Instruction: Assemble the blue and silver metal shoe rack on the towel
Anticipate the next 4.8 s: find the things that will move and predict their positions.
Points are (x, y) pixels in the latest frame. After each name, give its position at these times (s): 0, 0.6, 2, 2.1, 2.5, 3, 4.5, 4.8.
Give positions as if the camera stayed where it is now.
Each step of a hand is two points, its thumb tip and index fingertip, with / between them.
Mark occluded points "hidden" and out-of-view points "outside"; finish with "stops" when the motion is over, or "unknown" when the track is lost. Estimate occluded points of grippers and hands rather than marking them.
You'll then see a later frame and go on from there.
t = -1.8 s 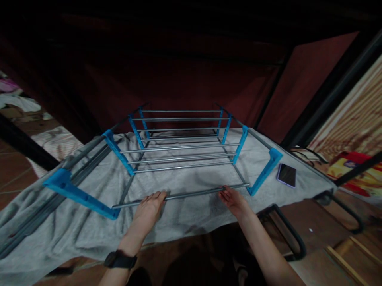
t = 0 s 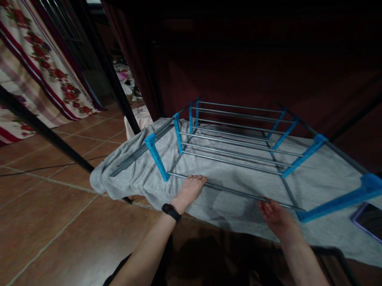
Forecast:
left hand: (199, 184)/(206, 185) (200, 185)/(204, 185) (199, 185)/(208, 182) (200, 185)/(208, 182) (203, 184)/(207, 182) (204, 182)/(208, 181) (209, 187)/(211, 187) (208, 186)/(211, 187)
right hand: (269, 202)/(270, 199) (265, 203)/(267, 201) (267, 202)/(269, 203) (268, 202)/(269, 203) (270, 199)/(270, 200) (270, 197)/(270, 197) (268, 203)/(269, 200) (260, 204)/(259, 200)

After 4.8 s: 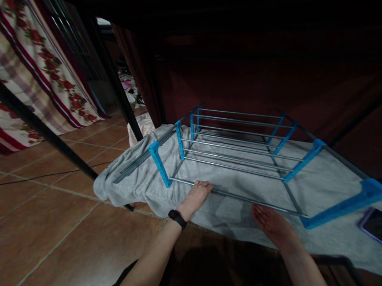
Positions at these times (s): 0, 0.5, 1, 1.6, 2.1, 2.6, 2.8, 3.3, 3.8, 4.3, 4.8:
silver metal rod: (230, 195) (230, 196) (232, 197) (233, 199) (233, 196) (233, 196) (231, 195) (231, 193) (232, 189) (232, 183) (229, 181)
left hand: (210, 192)/(213, 193) (209, 193)/(211, 194) (207, 193)/(211, 194) (208, 194)/(212, 193) (206, 192)/(210, 191) (204, 191)/(209, 191) (204, 191)/(209, 191) (203, 190)/(210, 189) (197, 184)/(205, 184) (191, 172)/(188, 163) (194, 170)/(192, 166)
right hand: (264, 210)/(262, 205) (263, 208)/(263, 206) (264, 208)/(265, 203) (271, 210)/(272, 204) (271, 208)/(272, 204) (270, 207)/(272, 204) (270, 206)/(272, 203) (272, 202)/(273, 200) (281, 198)/(281, 198) (283, 198)/(284, 198) (278, 197)/(279, 197)

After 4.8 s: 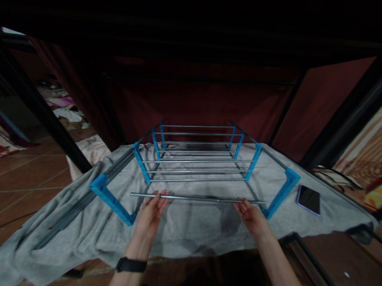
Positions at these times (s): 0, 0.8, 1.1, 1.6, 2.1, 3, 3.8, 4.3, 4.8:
silver metal rod: (199, 199) (187, 192) (186, 189) (175, 170) (208, 189) (197, 205) (199, 211) stops
left hand: (160, 197)/(158, 192) (197, 195)/(196, 192) (205, 194)/(205, 191) (188, 187)/(191, 180) (186, 195)/(192, 188) (184, 208)/(194, 202) (188, 215)/(197, 211) (187, 216)/(197, 210) (189, 215)/(199, 208)
right hand: (243, 200)/(243, 200) (236, 198)/(235, 196) (234, 200)/(232, 198) (225, 202)/(221, 205) (232, 199)/(229, 198) (242, 208)/(243, 207) (246, 212)/(246, 210) (249, 216)/(247, 217) (274, 219)/(269, 212)

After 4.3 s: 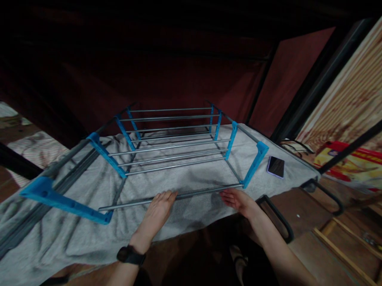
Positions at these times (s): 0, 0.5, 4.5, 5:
silver metal rod: (184, 195) (183, 194) (172, 209) (172, 209)
left hand: (167, 202)/(178, 195) (170, 201)/(180, 192) (23, 241)/(29, 237) (39, 232)/(42, 230)
right hand: (227, 191)/(225, 192) (248, 189)/(244, 184) unknown

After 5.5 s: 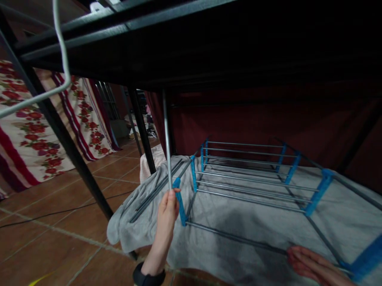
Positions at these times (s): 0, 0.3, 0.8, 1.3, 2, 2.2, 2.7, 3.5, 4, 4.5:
silver metal rod: (168, 147) (211, 156) (256, 193) (271, 219) (270, 231) (269, 232) (258, 242) (256, 238) (260, 241) (247, 238)
left hand: (173, 190)/(178, 193) (206, 211)/(209, 214) (209, 221)/(211, 218) (205, 226)/(207, 226) (218, 230)/(224, 226) (220, 229)/(225, 223) (224, 233)/(230, 226) (223, 233)/(233, 227) (232, 236)/(237, 235) (225, 232)/(230, 234)

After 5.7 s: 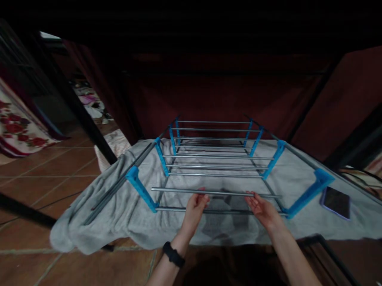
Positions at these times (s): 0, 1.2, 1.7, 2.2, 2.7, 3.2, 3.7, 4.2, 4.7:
silver metal rod: (216, 193) (210, 185) (199, 183) (164, 144) (227, 187) (207, 187) (214, 188) (227, 191) (229, 189)
left hand: (208, 196)/(207, 192) (202, 185)/(202, 182) (204, 184)/(207, 181) (185, 173)/(185, 162) (210, 191)/(223, 177) (198, 193)/(211, 184) (191, 191)/(200, 185) (192, 193)/(197, 192) (195, 195)/(200, 192)
right hand: (254, 196)/(253, 193) (248, 194)/(247, 192) (239, 194)/(233, 194) (244, 194)/(239, 191) (246, 195)/(242, 191) (249, 188)/(245, 183) (262, 187)/(262, 186) (262, 191)/(262, 189) (254, 189)/(256, 188)

